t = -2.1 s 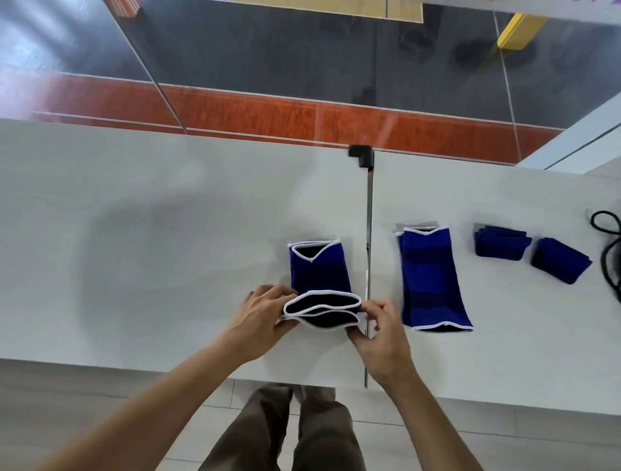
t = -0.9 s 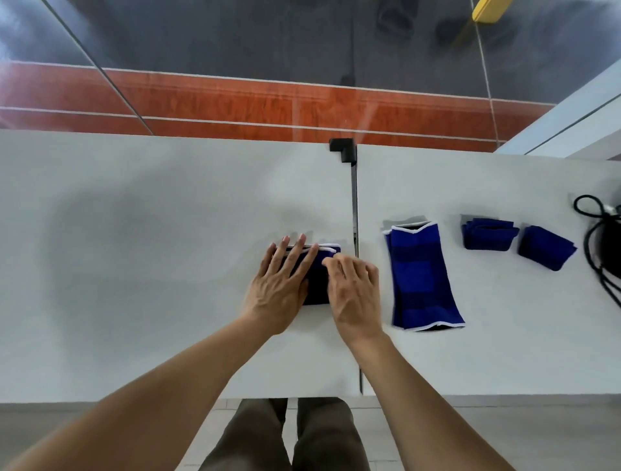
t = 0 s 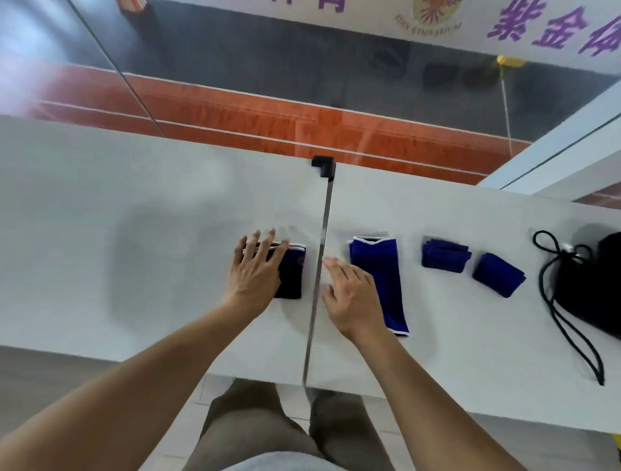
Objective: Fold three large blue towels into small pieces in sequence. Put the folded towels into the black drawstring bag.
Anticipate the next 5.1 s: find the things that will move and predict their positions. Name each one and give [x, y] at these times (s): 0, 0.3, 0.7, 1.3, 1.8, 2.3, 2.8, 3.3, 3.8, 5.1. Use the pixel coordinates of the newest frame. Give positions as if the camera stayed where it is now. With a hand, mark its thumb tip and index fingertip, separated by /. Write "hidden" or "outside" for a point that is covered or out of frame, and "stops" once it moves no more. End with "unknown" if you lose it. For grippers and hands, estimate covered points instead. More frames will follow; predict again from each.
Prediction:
blue towel with white trim: [284, 271] [271, 270] stops
blue towel with white trim: [380, 284] [380, 284] [376, 284] [376, 292] [375, 295] [377, 289] [373, 289] [381, 290] [367, 287] [367, 287]
small folded blue towel: [445, 255] [445, 255] [445, 255] [445, 255] [445, 255] [445, 255] [445, 255] [445, 255] [451, 255] outside
small folded blue towel: [499, 275] [499, 275] [499, 275] [499, 275] [499, 275] [499, 275] [499, 275] [499, 275] [498, 269] outside
left hand: [270, 275]/[281, 243] [331, 308]/[342, 286] [353, 343]/[362, 312] [364, 331]/[362, 313] [366, 287]/[358, 277] [371, 288]/[373, 266] [367, 294]/[371, 263] [383, 283]/[385, 263] [458, 260]/[465, 232] outside
right hand: [334, 285]/[331, 258] [391, 301]/[384, 282] [392, 341]/[384, 306] [393, 322]/[396, 307] [399, 298]/[395, 291] [392, 285]/[400, 291] [394, 306]/[395, 278] [442, 293]/[439, 265] [507, 274]/[514, 250] outside

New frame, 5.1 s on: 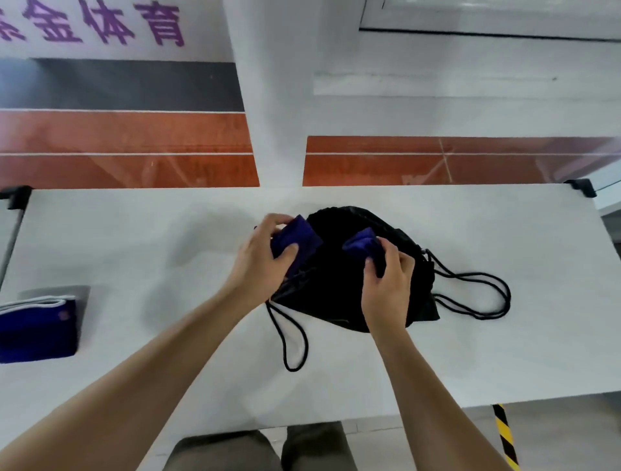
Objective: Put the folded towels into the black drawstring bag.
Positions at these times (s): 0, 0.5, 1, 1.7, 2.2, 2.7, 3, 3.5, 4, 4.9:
blue towel with white trim: outside outside outside outside outside outside outside outside [8, 386] [144, 363]
blue towel with white trim: [35, 330] [35, 330] [35, 330] [35, 330] [35, 330] [35, 330] [34, 331] [62, 356] [96, 364] [162, 371]
small folded blue towel: [297, 242] [348, 256] [342, 253] [338, 254] stops
small folded blue towel: [365, 248] [358, 285] hidden hidden [343, 282] stops
left hand: [292, 245]/[292, 220] [341, 261]/[347, 242] [337, 260]/[337, 241] [275, 288]/[280, 263] [70, 334]/[76, 310] outside outside outside outside [101, 337]/[109, 325]
right hand: [370, 261]/[377, 240] [360, 293]/[353, 276] [359, 290]/[356, 266] [315, 277]/[309, 252] [143, 302]/[136, 275] outside [22, 347]/[19, 296] [42, 370]/[69, 319] [83, 372]/[97, 346] [159, 364]/[148, 346]

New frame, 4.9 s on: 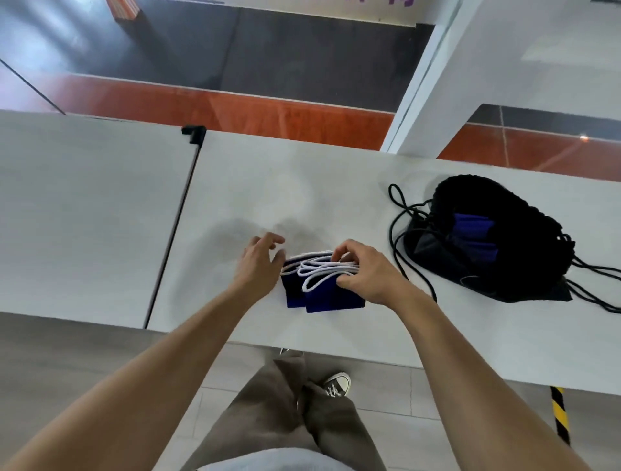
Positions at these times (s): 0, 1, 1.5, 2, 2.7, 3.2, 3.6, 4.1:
blue towel with white trim: [303, 282] [290, 289] [312, 279] [419, 255] [500, 240] [502, 238] [516, 226] [507, 222]
blue towel with white trim: [332, 286] [309, 282] [319, 276] [426, 254] [513, 243] [506, 240] [518, 230] [508, 226]
black drawstring bag: [490, 241] [490, 241] [490, 241] [490, 241] [462, 247] [462, 248] [471, 243] [463, 244]
left hand: [280, 251]/[282, 244] [287, 272]/[275, 271] [296, 264]/[291, 274] [411, 235]/[401, 235] [475, 244]/[475, 229] [460, 238]/[461, 239] [499, 233]/[506, 222] [529, 251]/[522, 233]
right hand: [338, 278]/[330, 261] [315, 265]/[332, 251] [332, 266]/[342, 260] [451, 246]/[451, 240] [541, 242]/[524, 232] [530, 232]/[529, 221] [552, 230]/[555, 227] [592, 214]/[587, 217]

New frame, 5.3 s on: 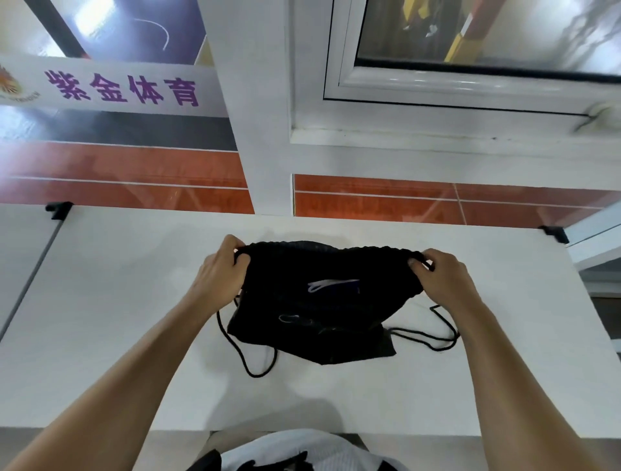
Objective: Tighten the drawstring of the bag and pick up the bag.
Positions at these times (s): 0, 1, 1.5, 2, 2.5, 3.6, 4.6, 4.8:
black drawstring bag: [322, 302] [317, 309] [313, 304] [309, 300] [315, 300] outside hidden hidden
left hand: [242, 252]/[247, 254] [265, 255]/[255, 272] [210, 214]/[194, 248] [216, 214]/[210, 236] [271, 297]/[271, 268] [360, 378]/[359, 382] unknown
right hand: [410, 256]/[413, 264] [375, 268]/[375, 282] [437, 243]/[436, 247] [419, 229]/[421, 231] [351, 294]/[356, 265] outside unknown

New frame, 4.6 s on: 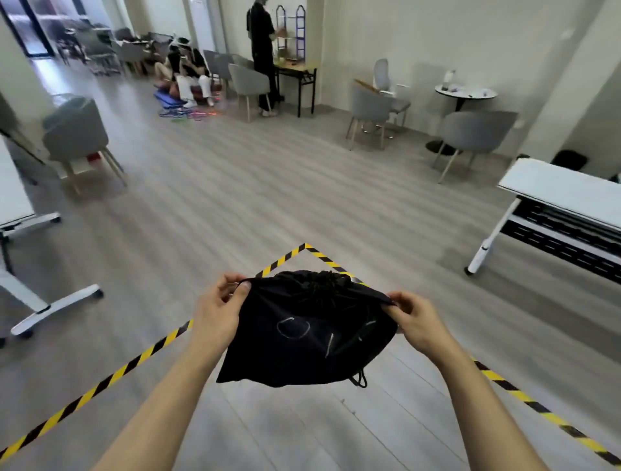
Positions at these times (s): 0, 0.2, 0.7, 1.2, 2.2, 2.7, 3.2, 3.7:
black drawstring bag: [309, 328] [389, 303] [540, 250] outside outside outside outside [620, 189]
left hand: [248, 285]/[249, 281] [348, 256]/[353, 253] [505, 207]/[512, 205] [589, 162]/[596, 160] outside outside outside/[618, 179] [611, 195]/[608, 188]
right hand: [381, 306]/[380, 306] [465, 294]/[463, 298] outside outside outside outside outside outside

